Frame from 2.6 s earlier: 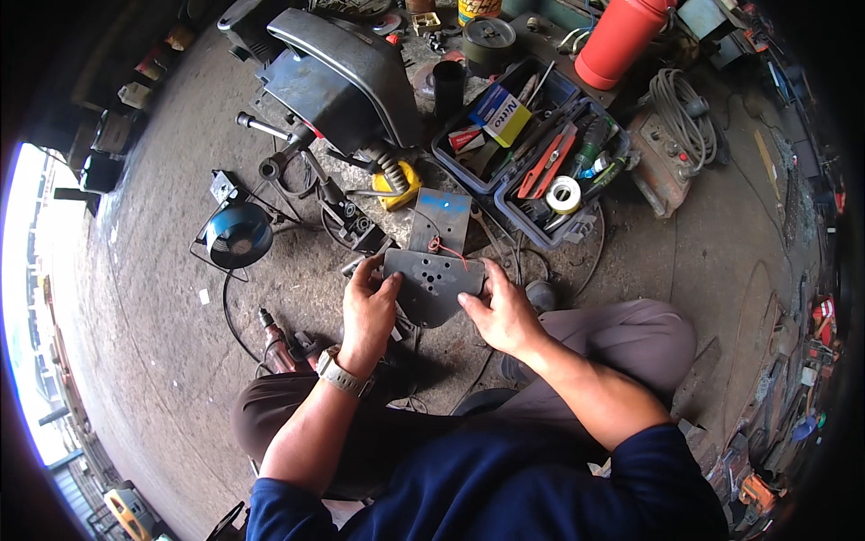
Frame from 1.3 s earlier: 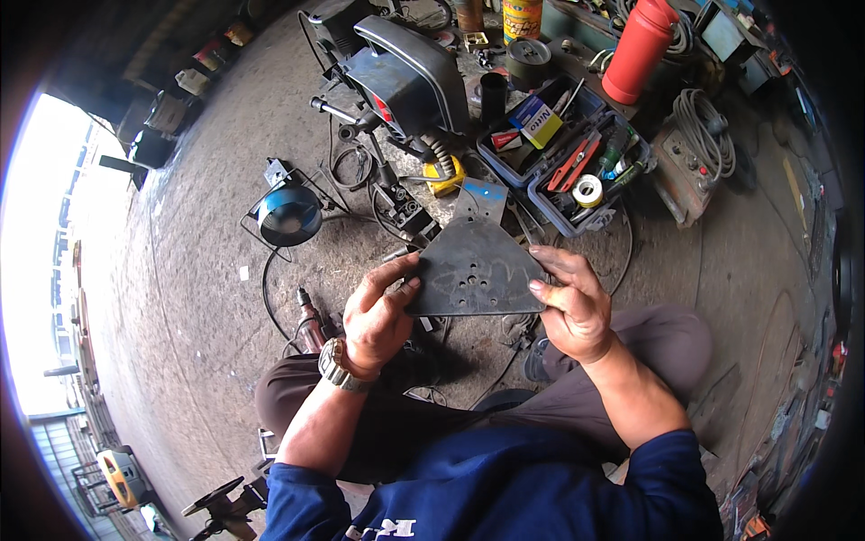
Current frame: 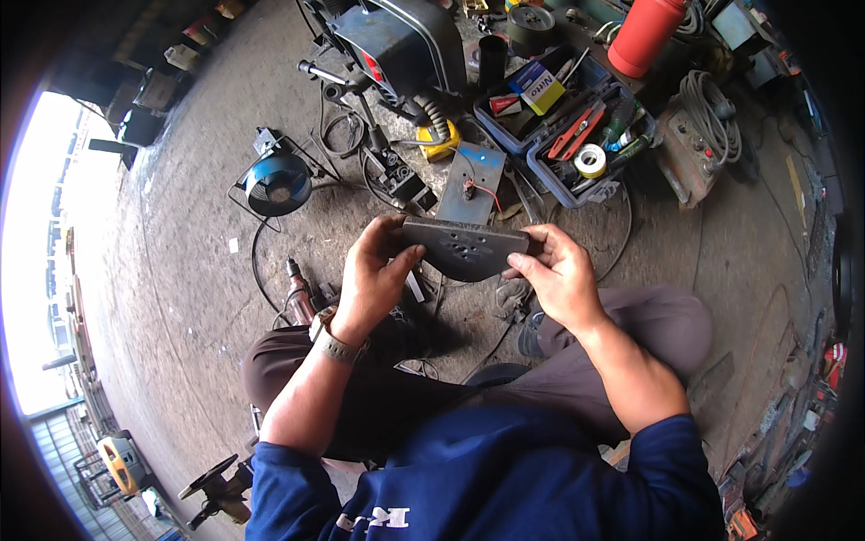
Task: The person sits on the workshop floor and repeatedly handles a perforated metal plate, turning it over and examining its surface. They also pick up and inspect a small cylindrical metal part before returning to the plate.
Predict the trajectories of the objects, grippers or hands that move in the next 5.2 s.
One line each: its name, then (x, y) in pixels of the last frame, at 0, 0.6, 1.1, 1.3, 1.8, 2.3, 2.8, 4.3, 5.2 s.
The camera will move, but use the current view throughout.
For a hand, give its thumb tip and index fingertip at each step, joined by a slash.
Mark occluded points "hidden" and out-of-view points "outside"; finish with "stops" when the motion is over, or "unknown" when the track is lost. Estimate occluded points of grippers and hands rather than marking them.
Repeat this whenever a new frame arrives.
left hand: (420, 248)/(406, 219) (432, 247)/(423, 225) stops

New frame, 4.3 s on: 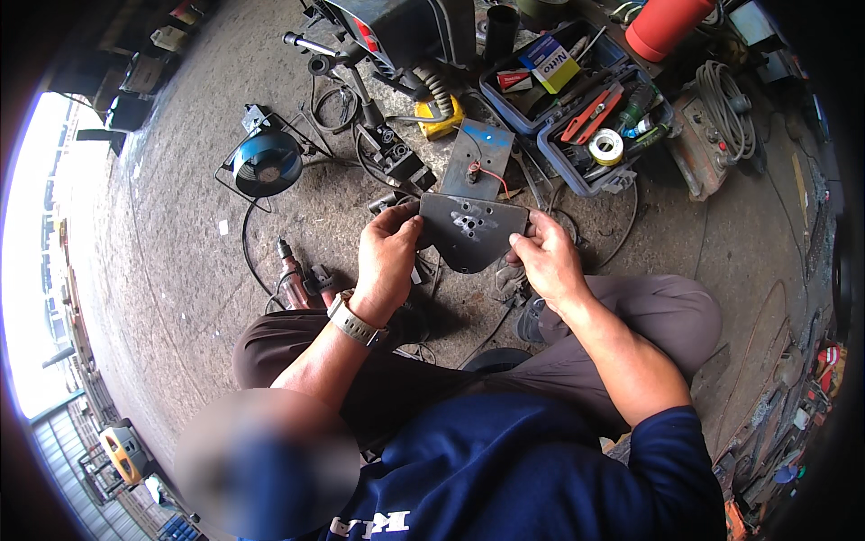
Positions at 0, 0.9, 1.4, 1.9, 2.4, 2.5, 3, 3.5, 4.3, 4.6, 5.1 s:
right hand: (512, 236)/(512, 223) (512, 236)/(510, 225) (512, 234)/(510, 226) (511, 236)/(511, 222) (511, 237)/(512, 227) (511, 237)/(512, 228) (513, 236)/(513, 219) (517, 226)/(511, 207) (520, 220)/(518, 194) (521, 224)/(517, 198) (520, 225)/(511, 204)

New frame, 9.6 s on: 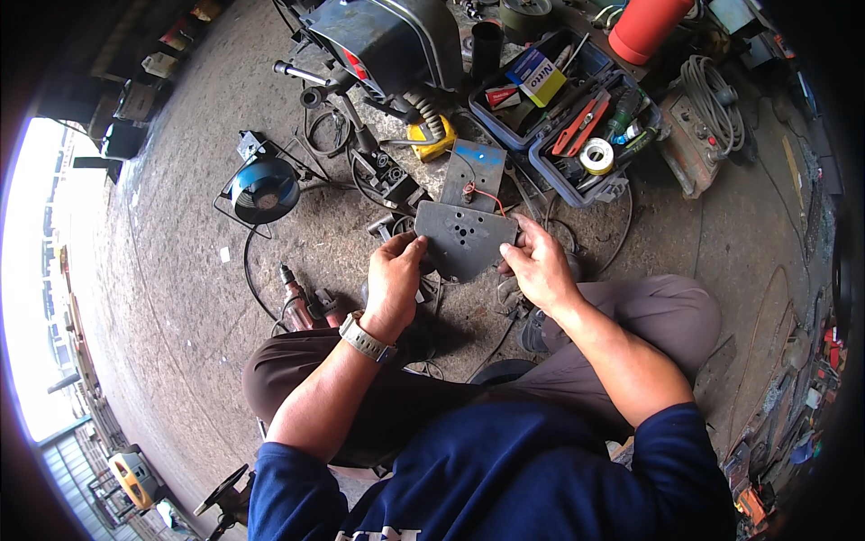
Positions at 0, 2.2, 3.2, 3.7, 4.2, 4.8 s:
perforated triangular metal plate: (464, 239) (459, 296) (449, 233) (455, 237) (462, 238) (462, 238)
left hand: (422, 238)/(427, 235) (424, 293)/(423, 300) (410, 245)/(413, 235) (418, 238)/(416, 226) (392, 251)/(382, 221) (404, 237)/(392, 214)
right hand: (503, 248)/(511, 216) (499, 290)/(505, 270) (482, 248)/(506, 204) (532, 235)/(528, 225) (621, 88)/(614, 66) (536, 102)/(544, 49)

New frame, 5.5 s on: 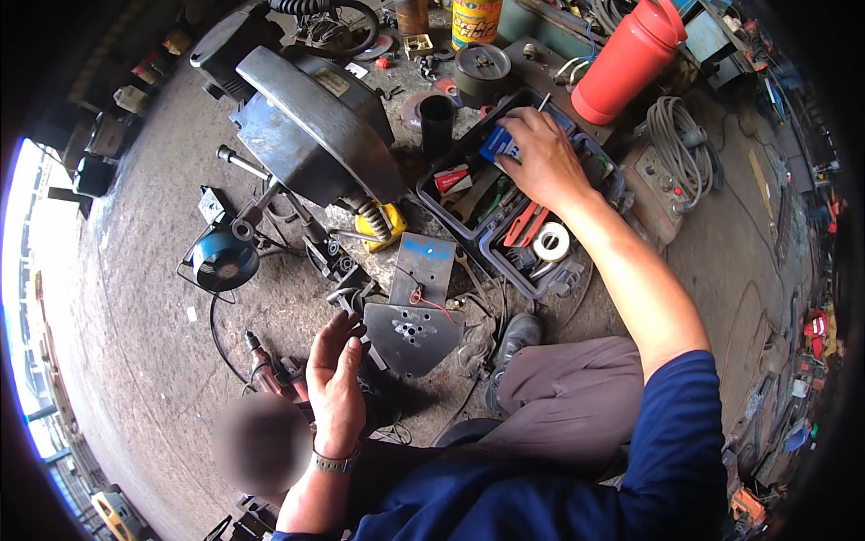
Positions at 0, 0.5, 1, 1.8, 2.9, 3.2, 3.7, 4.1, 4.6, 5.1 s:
left hand: (353, 340)/(346, 314) (350, 335)/(346, 311) (347, 334)/(346, 310) (354, 349)/(349, 326) (337, 355)/(335, 334) (340, 352)/(340, 330) (343, 352)/(344, 331) (348, 352)/(349, 332) stops
right hand: (501, 160)/(501, 123) (476, 210)/(461, 206) (486, 201)/(484, 203) (474, 198)/(470, 191) (476, 207)/(463, 209) (482, 217)/(465, 217) (479, 217)/(465, 219) (480, 220)/(474, 222) (475, 215)/(465, 211) (481, 132)/(487, 126)

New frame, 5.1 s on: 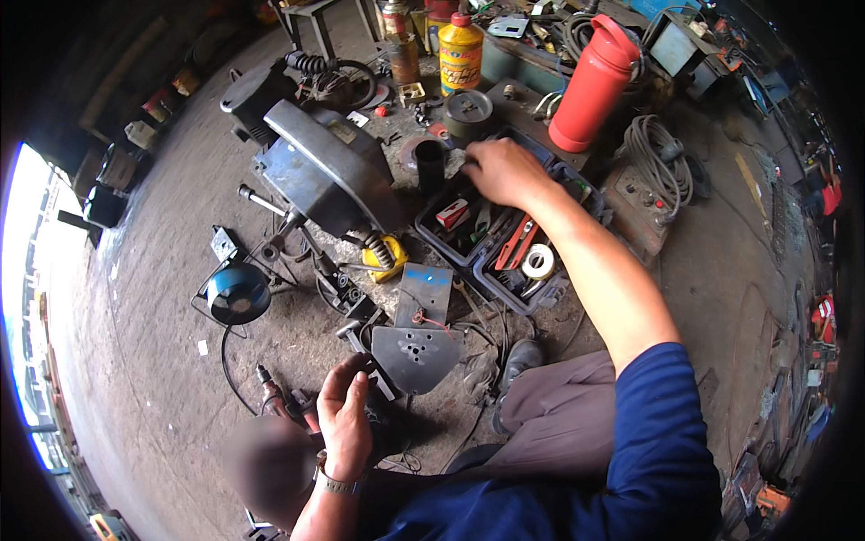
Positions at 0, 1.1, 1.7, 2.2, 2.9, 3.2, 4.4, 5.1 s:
right hand: (469, 171)/(475, 165) (529, 157)/(522, 154) (538, 158)/(524, 160) (541, 163)/(535, 163) (533, 158)/(529, 159) (534, 155)/(528, 156) stops

